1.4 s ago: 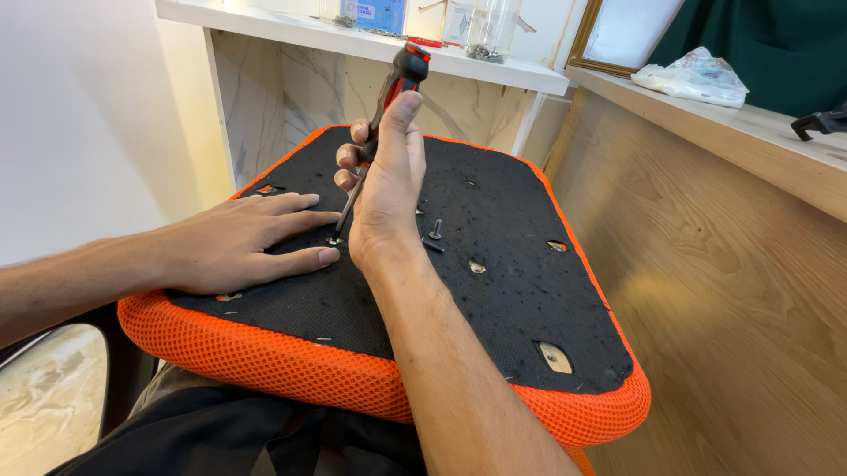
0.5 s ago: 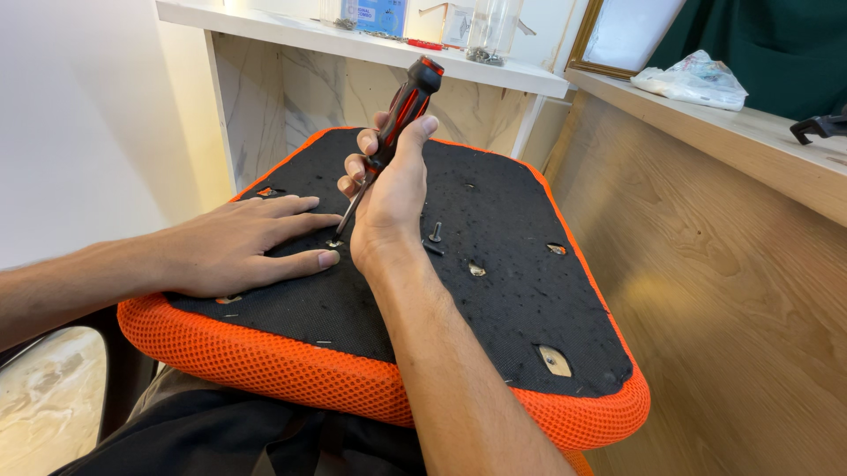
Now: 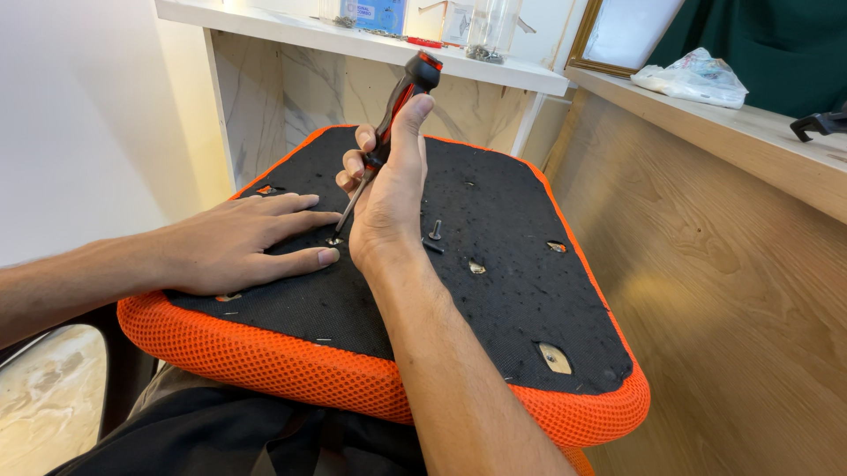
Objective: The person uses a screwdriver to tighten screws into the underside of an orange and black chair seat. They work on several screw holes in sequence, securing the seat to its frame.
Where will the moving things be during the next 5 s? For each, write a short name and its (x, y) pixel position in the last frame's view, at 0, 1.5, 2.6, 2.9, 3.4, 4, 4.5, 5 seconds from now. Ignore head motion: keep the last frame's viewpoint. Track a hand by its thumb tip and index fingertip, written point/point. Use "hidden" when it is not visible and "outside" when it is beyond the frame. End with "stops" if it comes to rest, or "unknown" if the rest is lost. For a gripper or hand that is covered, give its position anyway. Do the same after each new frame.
black and red screwdriver: (380, 145) (388, 152) (385, 151) (395, 155) (402, 160) (392, 147) (384, 147) (397, 152)
right hand: (432, 113)/(380, 112) (440, 112)/(396, 132) (437, 110)/(391, 130) (462, 121)/(396, 138) (465, 119)/(413, 130) (427, 106)/(390, 111) (420, 100)/(378, 114) (432, 109)/(397, 114)

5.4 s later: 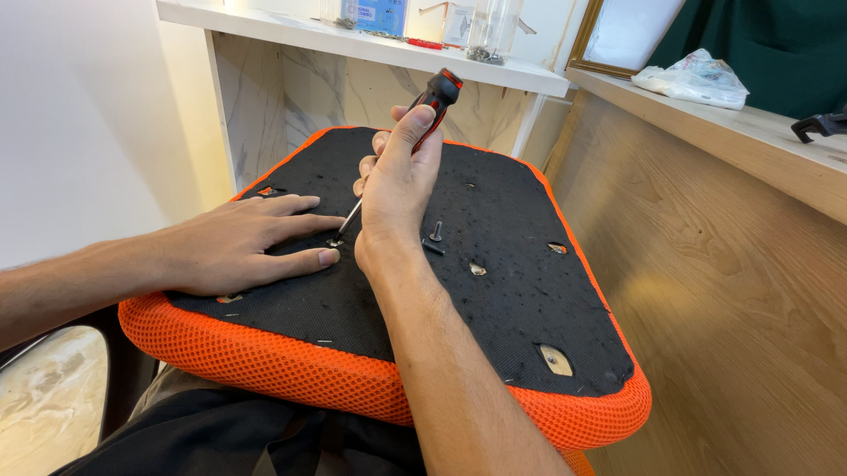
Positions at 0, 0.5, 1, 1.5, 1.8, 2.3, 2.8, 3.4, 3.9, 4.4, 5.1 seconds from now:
right hand: (428, 106)/(390, 116) (420, 104)/(373, 127) (431, 105)/(374, 123) (444, 99)/(405, 99) (452, 96)/(421, 109) (470, 99)/(409, 99) (476, 108)/(406, 105) (463, 103)/(412, 115) (483, 108)/(406, 108) (442, 99)/(388, 103) (450, 103)/(397, 104)

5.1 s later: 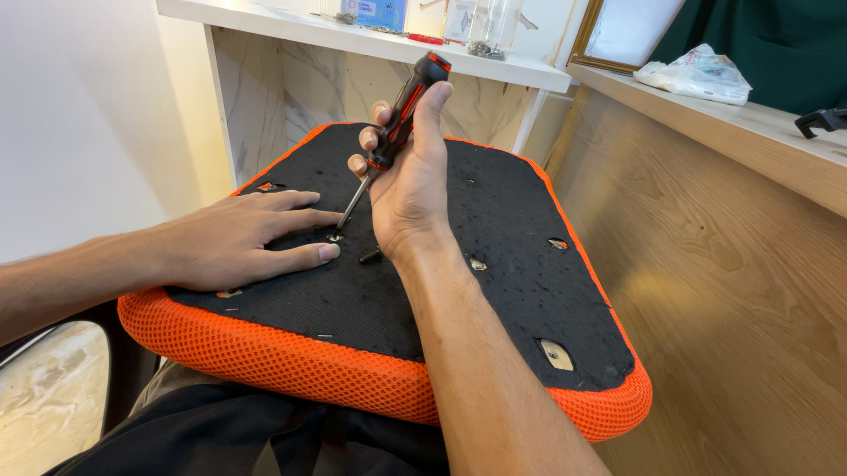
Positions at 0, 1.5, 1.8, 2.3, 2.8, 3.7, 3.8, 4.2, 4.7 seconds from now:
black and red screwdriver: (388, 145) (397, 152) (391, 143) (396, 150) (397, 150) (399, 154) (400, 154) (400, 155) (411, 161)
right hand: (450, 96)/(397, 98) (477, 97)/(403, 103) (455, 90)/(401, 108) (470, 95)/(399, 100) (466, 98)/(410, 112) (477, 104)/(405, 99) (481, 109)/(414, 113) (467, 106)/(420, 117) (486, 116)/(435, 110)

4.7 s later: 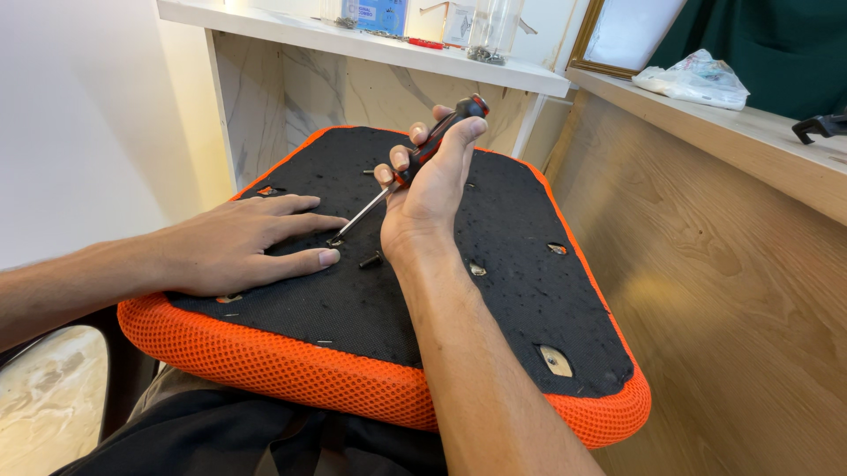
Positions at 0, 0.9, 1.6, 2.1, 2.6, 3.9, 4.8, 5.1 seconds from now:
black and red screwdriver: (413, 165) (411, 158) (390, 150) (393, 154) (396, 156) (390, 153) (424, 212) (422, 211)
left hand: (324, 260)/(338, 223) (325, 260)/(341, 223) (326, 260)/(340, 224) (325, 262)/(337, 225) (325, 262)/(336, 223) (325, 262)/(337, 226) (328, 256)/(329, 241) (335, 254)/(326, 241)
right hand: (488, 121)/(437, 114) (479, 111)/(434, 97) (451, 102)/(388, 101) (464, 105)/(395, 119) (468, 110)/(404, 104) (453, 104)/(392, 113) (483, 169)/(445, 171) (484, 165)/(442, 163)

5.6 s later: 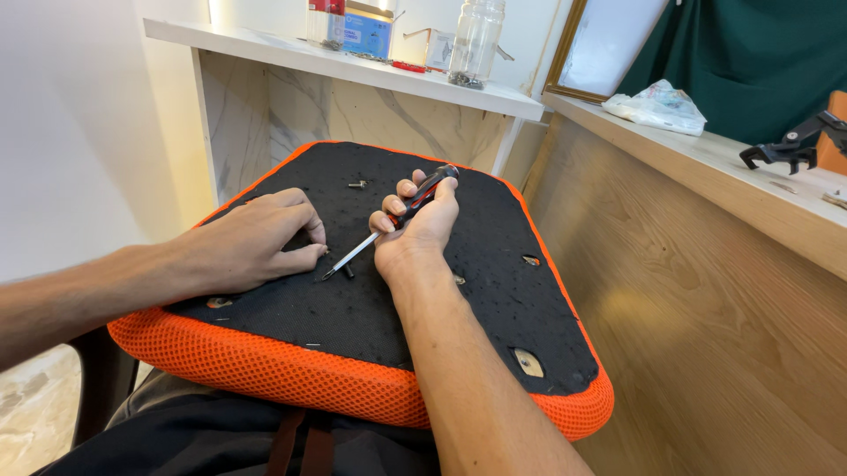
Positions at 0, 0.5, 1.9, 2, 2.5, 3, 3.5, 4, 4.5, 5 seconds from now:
black and red screwdriver: (398, 218) (399, 221) (440, 238) (441, 236) (437, 234) (437, 234) (441, 235) (438, 234) (434, 233) (429, 233)
left hand: (324, 257)/(313, 244) (326, 242)/(325, 228) (341, 253)/(341, 250) (338, 257)/(342, 251) (336, 262)/(343, 249) (336, 259)/(341, 250) (338, 261)/(345, 251) (339, 262)/(344, 250) (343, 262)/(347, 250) (346, 265)/(348, 253)
right hand: (459, 178)/(421, 175) (458, 179)/(420, 179) (472, 213)/(464, 224) (473, 210)/(467, 221) (466, 209)/(463, 221) (464, 209)/(462, 223) (468, 210)/(465, 220) (464, 208)/(466, 220) (459, 204)/(457, 218) (452, 208)/(449, 221)

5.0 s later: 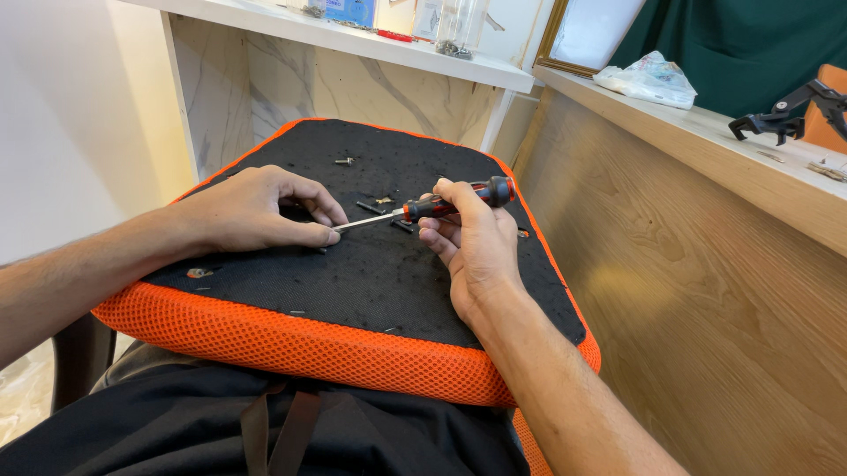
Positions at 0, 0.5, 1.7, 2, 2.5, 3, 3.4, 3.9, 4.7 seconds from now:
black and red screwdriver: (422, 209) (423, 209) (426, 211) (427, 211) (428, 210) (430, 212) (433, 212) (439, 211) (443, 214)
right hand: (446, 183)/(443, 197) (446, 184)/(439, 194) (452, 183)/(449, 196) (452, 186)/(450, 197) (455, 185)/(450, 198) (456, 185)/(449, 199) (458, 186)/(453, 198) (464, 186)/(460, 197) (466, 189)/(460, 201)

